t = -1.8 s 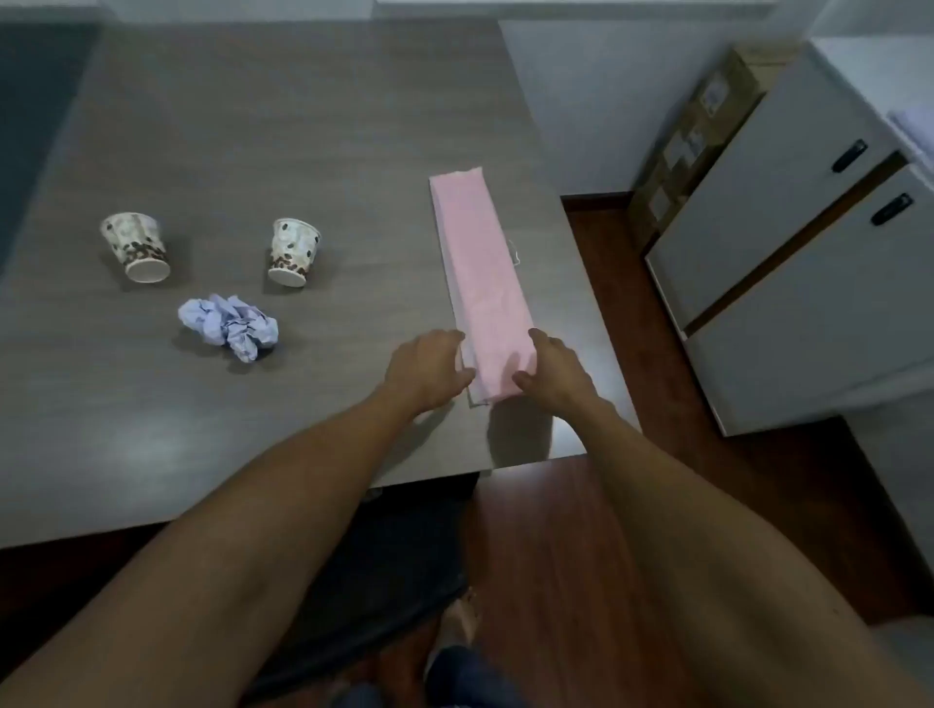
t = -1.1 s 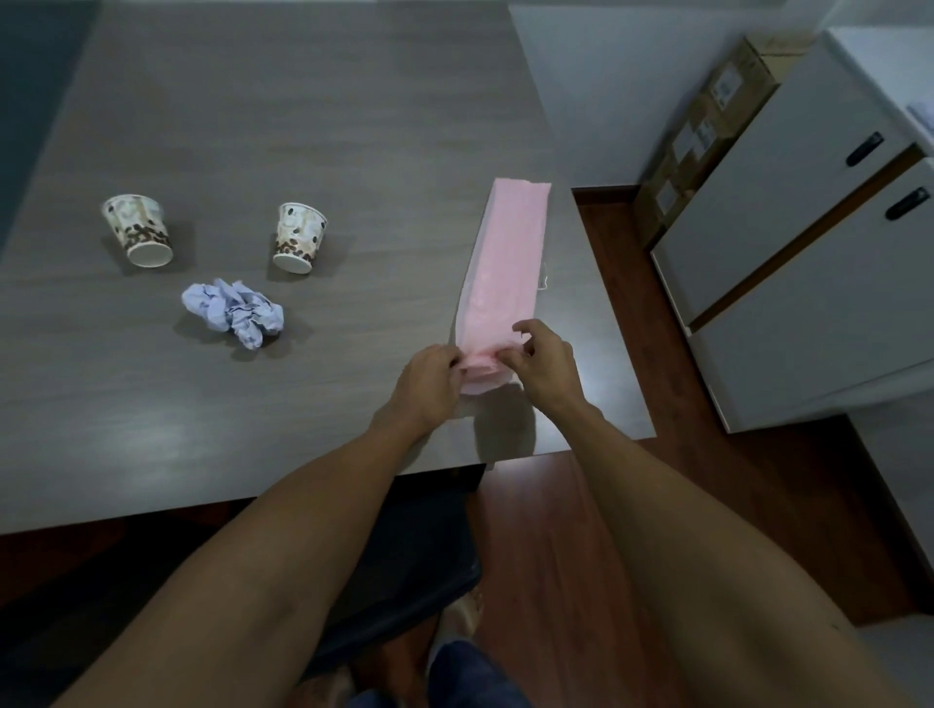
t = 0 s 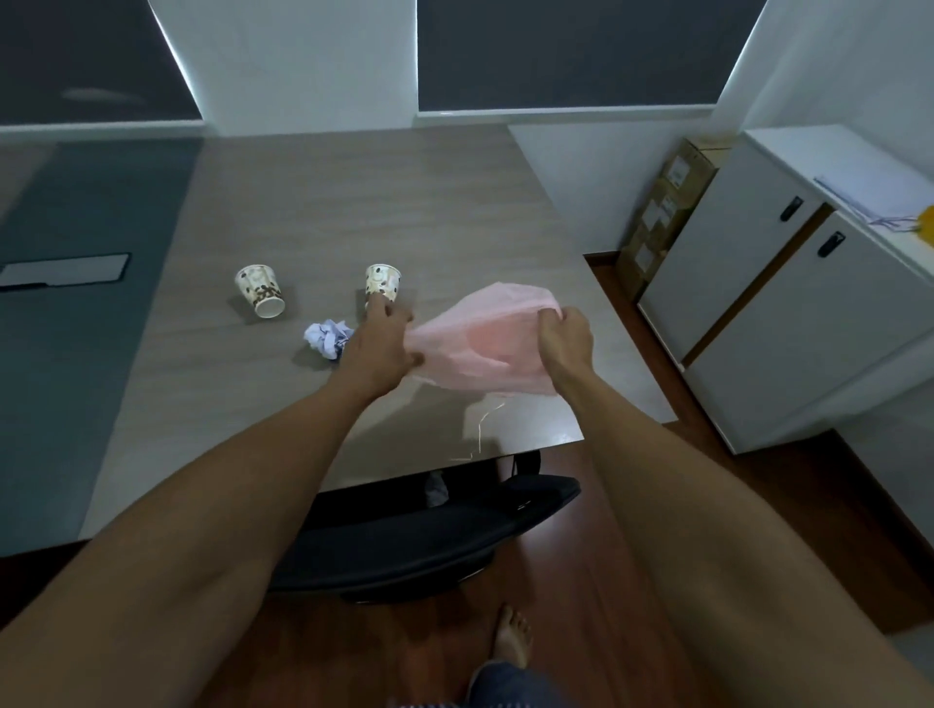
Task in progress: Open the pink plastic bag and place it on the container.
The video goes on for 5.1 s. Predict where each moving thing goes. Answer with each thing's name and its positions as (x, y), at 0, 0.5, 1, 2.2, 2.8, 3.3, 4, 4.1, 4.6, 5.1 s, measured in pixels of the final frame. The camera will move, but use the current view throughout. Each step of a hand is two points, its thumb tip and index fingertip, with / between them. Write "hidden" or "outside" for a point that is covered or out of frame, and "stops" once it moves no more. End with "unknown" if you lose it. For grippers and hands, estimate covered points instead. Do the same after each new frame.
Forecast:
pink plastic bag: (485, 340) (494, 321) (502, 330) (436, 315) (449, 327) (485, 211) (438, 217) (401, 204) (132, 238) (114, 363)
left hand: (429, 358)/(411, 328) (422, 294)/(421, 303) (392, 280)/(404, 283) (330, 207)/(339, 216) (351, 308)/(364, 290) (379, 235)/(383, 146) (357, 258)/(324, 152) (332, 224)/(274, 134) outside (40, 352)/(20, 306)
right hand: (550, 310)/(546, 317) (583, 297)/(578, 292) (618, 267)/(583, 279) (520, 328)/(543, 333) (540, 309)/(525, 316) (585, 236)/(596, 153) (522, 258)/(531, 140) (492, 243)/(497, 128) (254, 282)/(238, 188) (210, 320)/(220, 311)

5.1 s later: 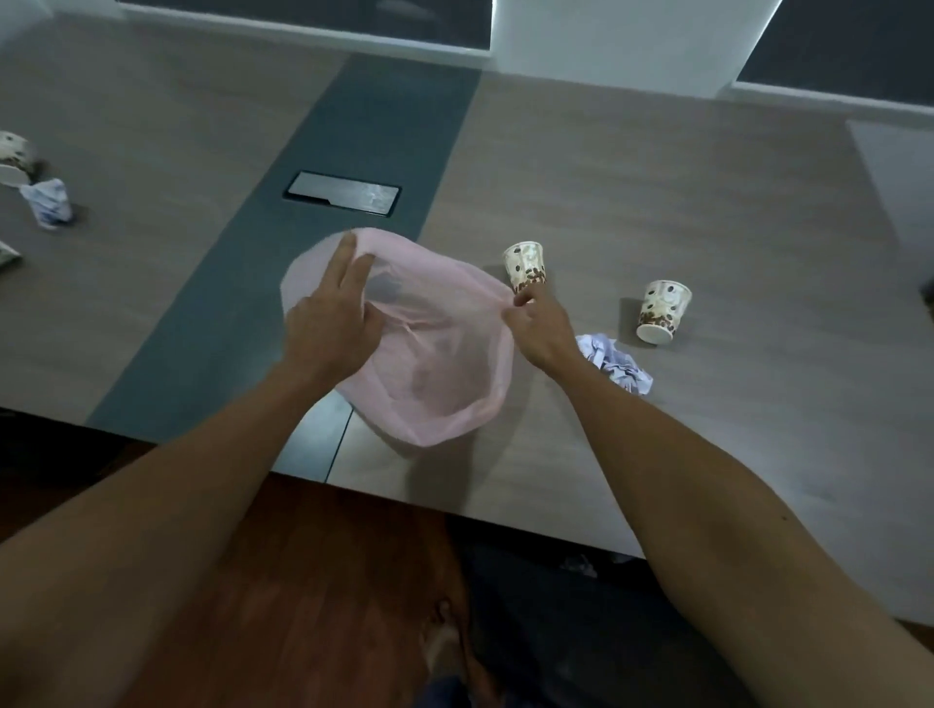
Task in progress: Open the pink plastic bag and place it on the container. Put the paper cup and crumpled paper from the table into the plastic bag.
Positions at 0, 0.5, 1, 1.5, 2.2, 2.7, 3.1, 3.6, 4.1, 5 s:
pink plastic bag: (416, 336) (420, 312) (406, 312) (428, 324) (470, 303) (478, 306) (474, 305) (481, 300) (476, 312) (529, 255)
patterned paper cup: (525, 266) (527, 265) (448, 303) (467, 397) (467, 320) (483, 323) (478, 321) (477, 320) (476, 322) (519, 286)
crumpled white paper ball: (597, 352) (597, 352) (597, 352) (597, 352) (597, 352) (588, 356) (590, 369) (578, 382) (454, 369) (494, 317)
crumpled white paper ball: (630, 375) (630, 375) (630, 375) (630, 375) (630, 375) hidden hidden hidden (622, 311) (533, 326)
left hand: (370, 311)/(367, 258) (394, 265)/(400, 227) (408, 241)/(406, 192) (404, 271)/(405, 202) (428, 309)/(430, 211) (446, 310)/(448, 219) (450, 310)/(447, 222) (456, 297)/(461, 205) (443, 307)/(441, 222) (471, 265)/(454, 175)
right hand: (506, 311)/(514, 302) (519, 297)/(510, 283) (467, 331)/(481, 313) (503, 383)/(520, 354) (585, 362)/(602, 313) (598, 377)/(607, 340) (617, 379)/(635, 366) (584, 317)/(592, 307) (612, 302)/(638, 304) (608, 279)/(614, 244)

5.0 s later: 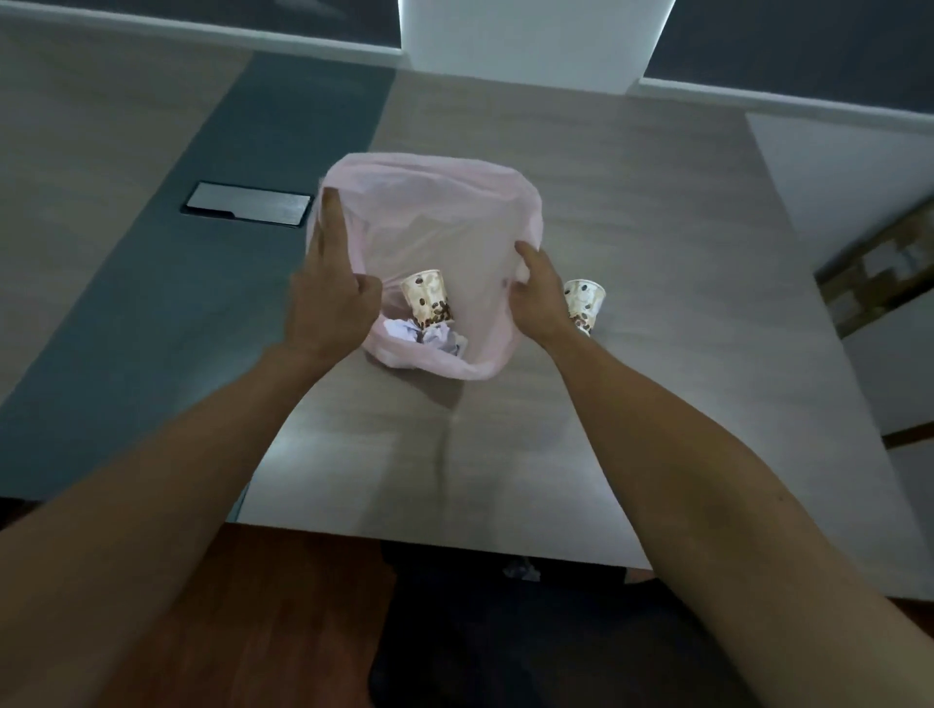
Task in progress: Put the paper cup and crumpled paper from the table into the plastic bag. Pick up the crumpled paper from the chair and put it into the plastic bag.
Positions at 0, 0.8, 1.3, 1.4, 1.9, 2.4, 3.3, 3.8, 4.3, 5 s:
pink plastic bag: (430, 266) (477, 282) (462, 276) (460, 280) (469, 277) (658, 291) (734, 354) (725, 367) (738, 366) (738, 366)
patterned paper cup: (426, 298) (451, 292) (447, 292) (446, 294) (470, 295) (628, 320) (703, 341) (712, 356) stops
patterned paper cup: (582, 305) (631, 259) (407, 269) (402, 277) (409, 306) (586, 324) (654, 323) (657, 327) (649, 323) (649, 323)
crumpled white paper ball: (403, 331) (443, 325) (430, 328) (419, 326) (438, 336) (602, 356) (675, 363) stops
crumpled white paper ball: (442, 339) (489, 326) (476, 323) (472, 325) (476, 343) (649, 371) (727, 404) (714, 418) (708, 416) (700, 414)
black office chair: (540, 635) (540, 635) (540, 635) (540, 635) (540, 635) (540, 635) (540, 635) (540, 635) (540, 635) (555, 619)
left hand: (364, 282)/(331, 189) (433, 305)/(403, 231) (416, 286)/(382, 211) (397, 296)/(370, 217) (374, 303)/(351, 213) (568, 305)/(567, 208) (651, 384)/(674, 287) (644, 406)/(654, 339) (617, 511)/(599, 481) outside
right hand: (517, 283)/(521, 247) (635, 273)/(637, 279) (535, 274)/(548, 254) (543, 270)/(590, 253) (589, 240)/(575, 261) (818, 266)/(788, 284) (879, 321)/(862, 342) (882, 333)/(888, 306) (784, 480)/(765, 467) outside

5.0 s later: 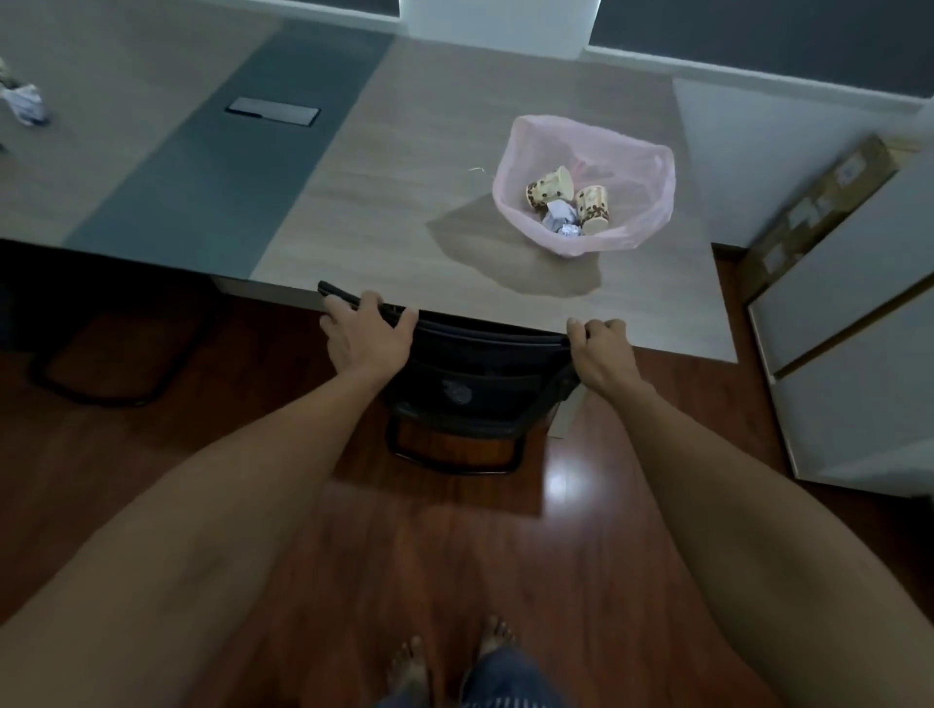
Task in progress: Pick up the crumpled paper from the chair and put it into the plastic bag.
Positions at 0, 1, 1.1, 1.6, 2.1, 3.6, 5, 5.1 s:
black office chair: (460, 372) (385, 394) (380, 397) (354, 399) (412, 429) stops
crumpled white paper ball: hidden hidden hidden (330, 409) (330, 409) (387, 375) (543, 223) (529, 218)
crumpled white paper ball: hidden hidden hidden (369, 417) (369, 417) (436, 379) (591, 197) (587, 200)
left hand: (411, 308)/(381, 309) (226, 311)/(228, 287) (205, 308)/(212, 285) (169, 294)/(177, 276) (345, 346)/(343, 328) (387, 373)/(382, 358) (552, 183)/(542, 156) (540, 181)/(534, 161)
right hand: (581, 329)/(576, 336) (371, 434)/(390, 420) (332, 448)/(357, 431) (236, 467)/(273, 449) (417, 414)/(416, 423) (453, 374)/(452, 365) (613, 192)/(610, 181) (612, 195)/(605, 192)

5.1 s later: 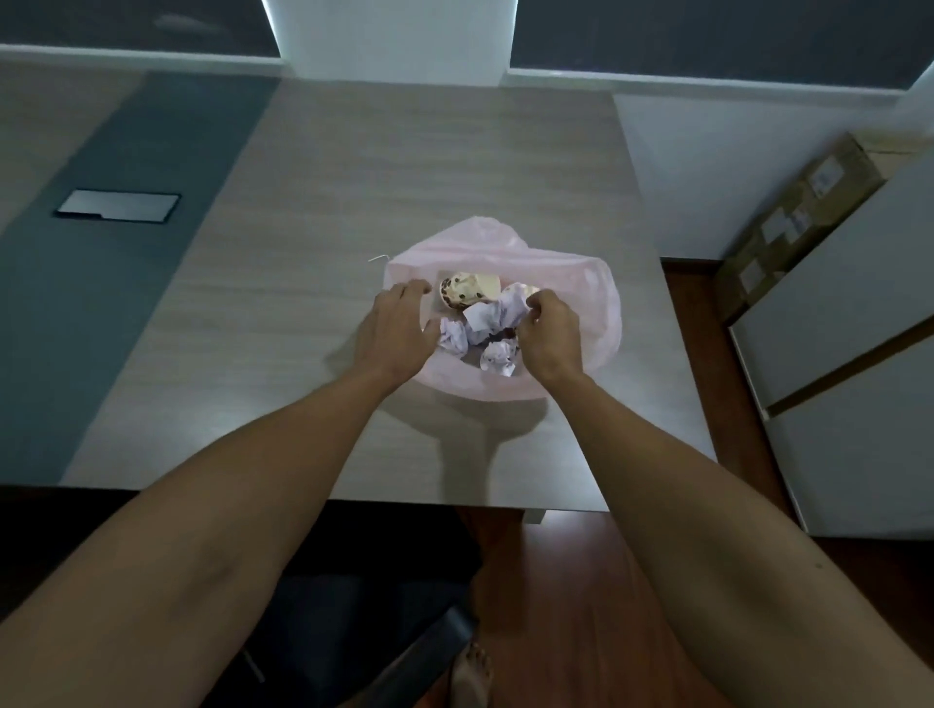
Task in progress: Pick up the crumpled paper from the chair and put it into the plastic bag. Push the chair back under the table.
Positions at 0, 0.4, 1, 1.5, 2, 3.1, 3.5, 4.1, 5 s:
black office chair: (358, 606) (358, 606) (358, 606) (272, 595) (275, 596) (380, 557) (375, 562) (385, 576) (385, 576)
crumpled white paper ball: (512, 305) (520, 324) stops
left hand: (433, 318)/(422, 288) (324, 348)/(319, 328) outside outside outside (202, 623)/(188, 617) (223, 614)/(210, 604) (281, 446)/(275, 422) (418, 309)/(401, 274)
right hand: (537, 319)/(528, 313) (453, 346)/(449, 332) (108, 637)/(151, 591) outside outside (430, 678)/(460, 656) (443, 664)/(471, 654) (465, 479)/(493, 458) (577, 330)/(591, 307)

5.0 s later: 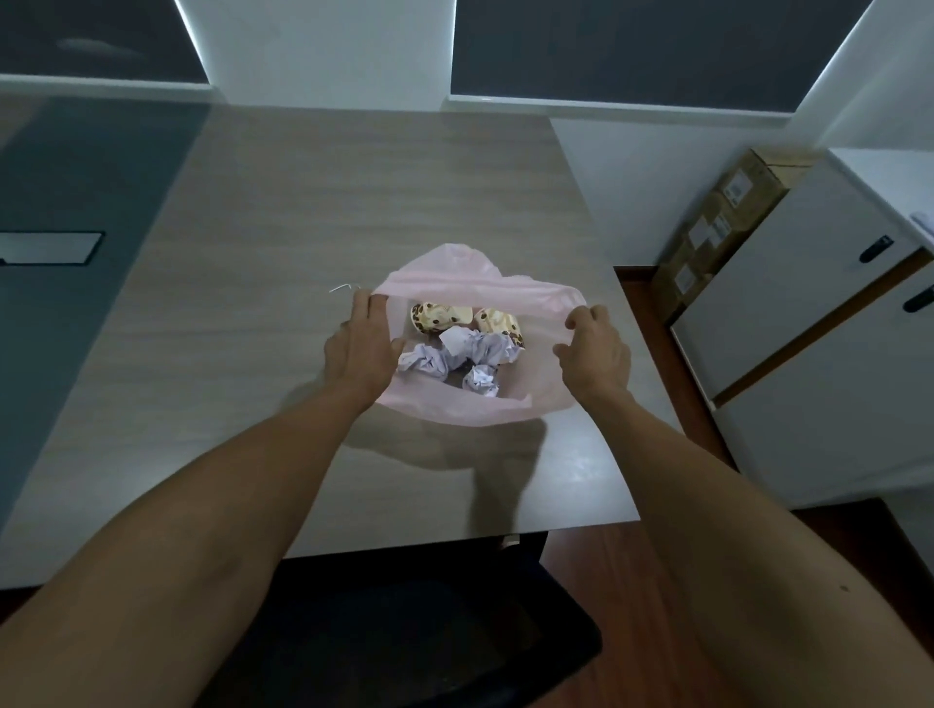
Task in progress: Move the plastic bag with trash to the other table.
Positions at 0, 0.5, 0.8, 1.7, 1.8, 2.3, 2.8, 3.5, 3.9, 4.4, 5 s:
pink plastic bag: (474, 339) (385, 337) (165, 367) outside outside outside outside outside outside outside outside
patterned paper cup: (499, 326) (434, 338) (252, 367) outside outside outside outside outside outside outside outside
patterned paper cup: (441, 317) (375, 341) (187, 381) outside outside outside outside hidden hidden hidden hidden
crumpled white paper ball: (460, 346) (400, 367) (218, 398) outside outside hidden hidden hidden hidden hidden hidden
crumpled white paper ball: (480, 381) (403, 402) (189, 443) outside outside hidden hidden hidden hidden hidden hidden
crumpled white paper ball: (423, 361) (379, 387) (176, 415) outside outside hidden hidden hidden hidden hidden hidden
crumpled white paper ball: (496, 349) (418, 362) (217, 392) outside outside outside outside outside outside outside outside
left hand: (398, 341)/(376, 306) (250, 331)/(260, 288) outside outside outside unknown
right hand: (559, 348)/(569, 325) (508, 312)/(482, 275) (304, 308)/(273, 267) outside outside outside outside outside outside outside outside

